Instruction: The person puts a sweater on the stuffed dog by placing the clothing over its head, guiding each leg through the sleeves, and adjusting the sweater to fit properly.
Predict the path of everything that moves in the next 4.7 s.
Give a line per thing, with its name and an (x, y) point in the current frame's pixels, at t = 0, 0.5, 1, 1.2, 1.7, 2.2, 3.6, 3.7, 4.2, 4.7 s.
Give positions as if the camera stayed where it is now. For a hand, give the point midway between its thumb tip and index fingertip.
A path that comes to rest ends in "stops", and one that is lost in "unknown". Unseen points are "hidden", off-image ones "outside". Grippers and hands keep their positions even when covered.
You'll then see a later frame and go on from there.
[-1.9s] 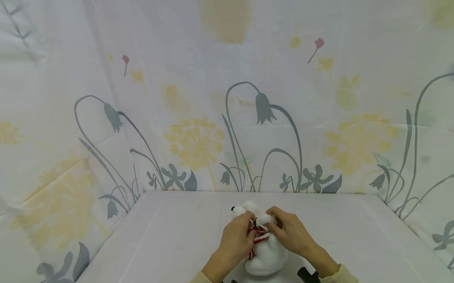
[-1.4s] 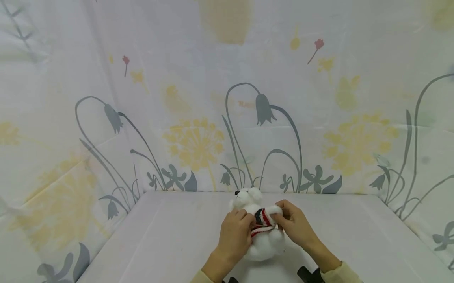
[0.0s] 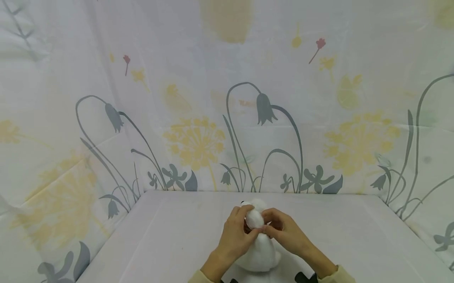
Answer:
white stuffed dog: (258, 237) (258, 237) (261, 224) (261, 219) (261, 222) (261, 218) (248, 216) stops
red and white striped sweater: (254, 228) (256, 229) (265, 218) (261, 217) (257, 221) (259, 221) (249, 217) (249, 219) stops
left hand: (259, 218) (257, 218) (254, 217) (250, 218) (245, 223) (247, 224) (242, 226) (242, 229) (240, 236) (241, 237)
right hand: (262, 222) (264, 221) (267, 215) (267, 215) (267, 215) (267, 212) (259, 226) (260, 228) (263, 234) (265, 239)

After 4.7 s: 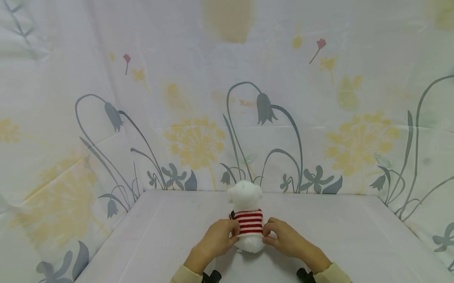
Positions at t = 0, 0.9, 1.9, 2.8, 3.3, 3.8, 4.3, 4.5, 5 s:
red and white striped sweater: (248, 222) (248, 221) (247, 220) (255, 224) (253, 223) (253, 225) (256, 225) (258, 225) (260, 224)
left hand: (240, 237) (241, 237) (241, 223) (248, 232) (232, 208) (233, 205) (237, 209) (239, 212) (237, 205)
right hand: (265, 239) (265, 236) (255, 230) (263, 228) (261, 223) (260, 227) (263, 226) (267, 223) (266, 217)

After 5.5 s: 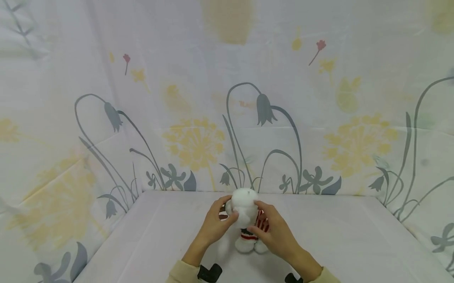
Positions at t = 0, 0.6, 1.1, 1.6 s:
white stuffed dog: (249, 220) (254, 221) (258, 221) (258, 221)
red and white striped sweater: (258, 225) (267, 224) (271, 225) (267, 232)
left hand: (237, 204) (246, 214) (240, 210) (249, 213)
right hand: (253, 214) (263, 211) (267, 211) (266, 213)

